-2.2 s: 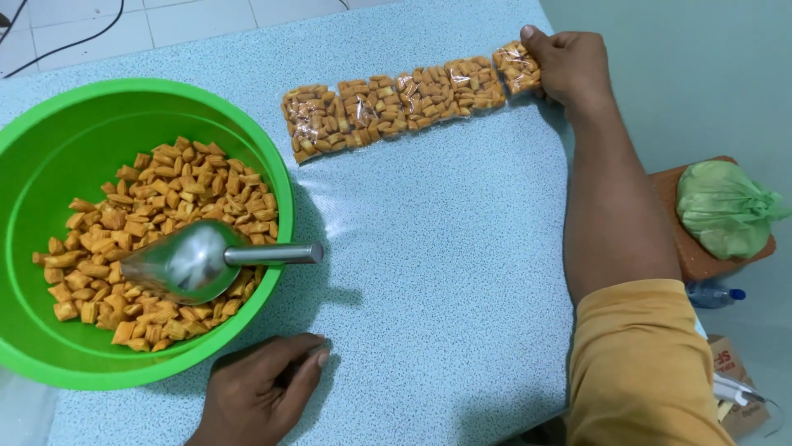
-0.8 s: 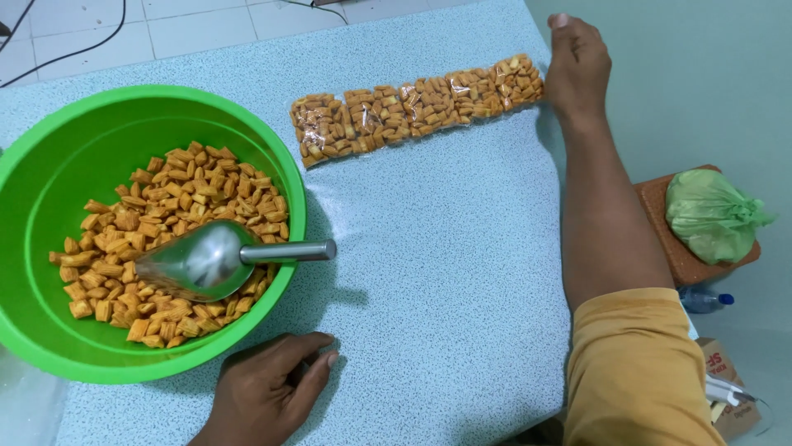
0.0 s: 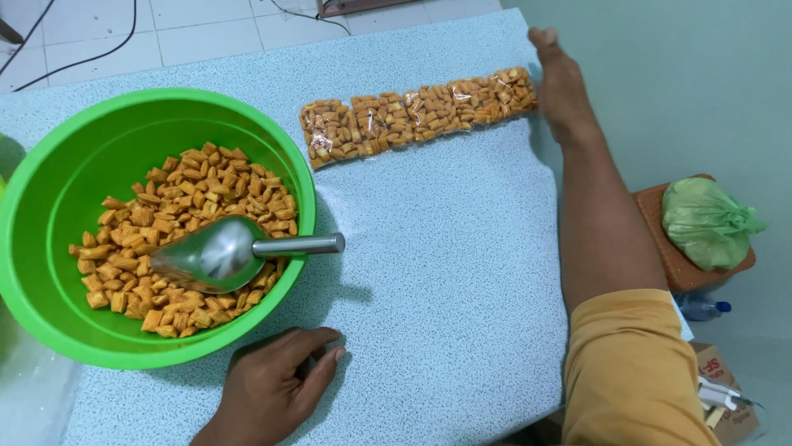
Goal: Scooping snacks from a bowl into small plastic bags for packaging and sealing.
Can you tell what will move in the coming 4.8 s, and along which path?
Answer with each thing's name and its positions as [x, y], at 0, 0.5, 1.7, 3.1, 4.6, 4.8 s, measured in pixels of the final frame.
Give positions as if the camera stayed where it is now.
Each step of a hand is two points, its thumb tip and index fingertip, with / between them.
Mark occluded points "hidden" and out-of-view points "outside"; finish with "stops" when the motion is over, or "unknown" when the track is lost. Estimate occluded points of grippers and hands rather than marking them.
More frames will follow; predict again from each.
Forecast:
small filled snack packet: [516, 90] hidden hidden [491, 110] hidden [508, 104]
left hand: [337, 358]/[339, 338] [337, 358]/[337, 337] [336, 359]/[338, 342] [238, 412]/[241, 384] outside outside
right hand: [553, 30]/[529, 30] [500, 72]/[501, 54] [489, 77]/[481, 52] [500, 90]/[518, 108] [525, 121]/[555, 88] [293, 412]/[261, 323]

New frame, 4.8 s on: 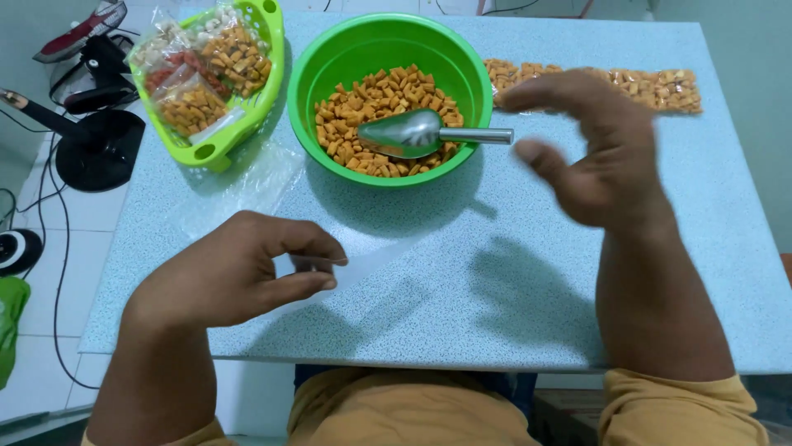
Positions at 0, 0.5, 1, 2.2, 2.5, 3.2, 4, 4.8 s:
empty clear plastic bag: [359, 264] [381, 161] [370, 115] [421, 160] [351, 47] [379, 51] [405, 65] [399, 86]
left hand: [329, 285]/[340, 268] [348, 153]/[361, 101] [337, 101]/[339, 52] [387, 131]/[405, 102] [297, 31]/[293, 1] [402, 82]/[403, 58] [404, 95]/[406, 54] [380, 66]/[390, 63]
right hand: [520, 152]/[520, 94] [403, 171]/[420, 176] [409, 149]/[408, 145] [428, 146]/[425, 146] [448, 80]/[459, 46] [413, 94]/[415, 93] [429, 80]/[443, 67] [414, 94]/[407, 83]

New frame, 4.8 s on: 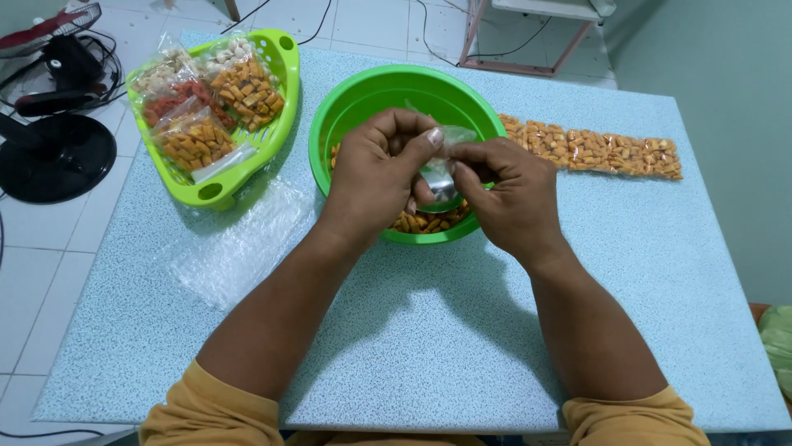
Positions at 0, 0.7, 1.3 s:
empty clear plastic bag: [445, 151] [450, 173] [463, 144]
left hand: [433, 132]/[439, 129] [452, 133]/[448, 155] [457, 170]/[453, 134]
right hand: [456, 158]/[452, 147] [470, 185]/[475, 138] [481, 150]/[499, 152]

